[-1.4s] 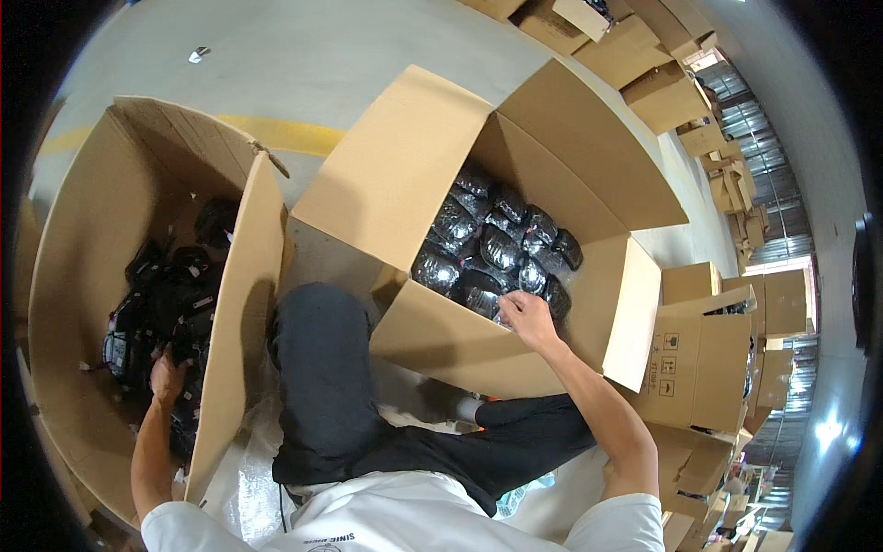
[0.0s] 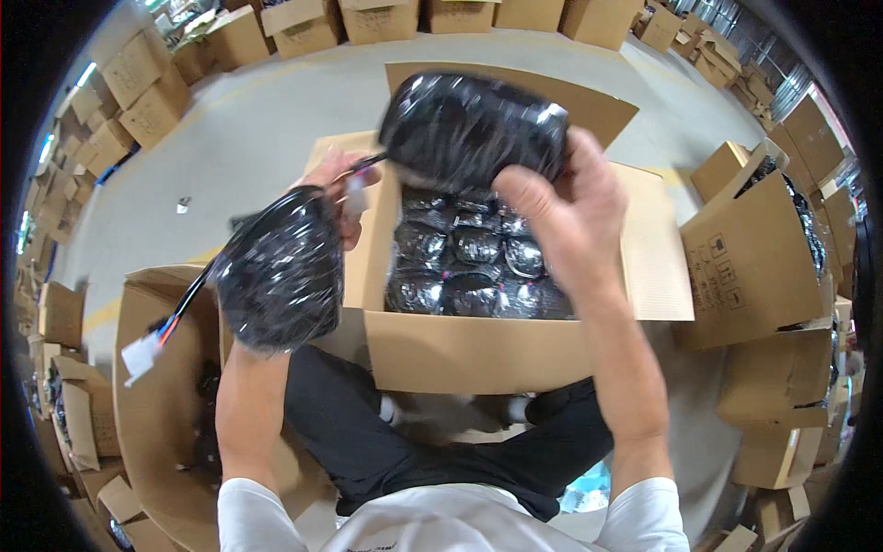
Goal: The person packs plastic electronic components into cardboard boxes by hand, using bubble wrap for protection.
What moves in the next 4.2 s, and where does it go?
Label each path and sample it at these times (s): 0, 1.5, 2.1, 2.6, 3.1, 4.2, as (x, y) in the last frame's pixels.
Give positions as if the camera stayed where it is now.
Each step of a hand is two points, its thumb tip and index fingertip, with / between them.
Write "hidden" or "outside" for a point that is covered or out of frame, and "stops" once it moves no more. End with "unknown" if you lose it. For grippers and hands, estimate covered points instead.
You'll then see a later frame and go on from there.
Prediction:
black plastic-wrapped component with cable: (473, 132) hidden (513, 298) (513, 298) (513, 298) hidden
black plastic-wrapped component with cable: (280, 269) (455, 244) (572, 266) (574, 309) (568, 304) hidden
left hand: (332, 154)/(367, 162) (417, 173)/(437, 186) (513, 277)/(511, 269) (503, 270)/(500, 265) (472, 255)/(470, 246) (356, 435)/(353, 431)
right hand: (495, 186)/(515, 142) (499, 231)/(461, 256) (581, 251)/(585, 248) (572, 318)/(589, 289) (561, 317)/(565, 275) (542, 298)/(544, 280)

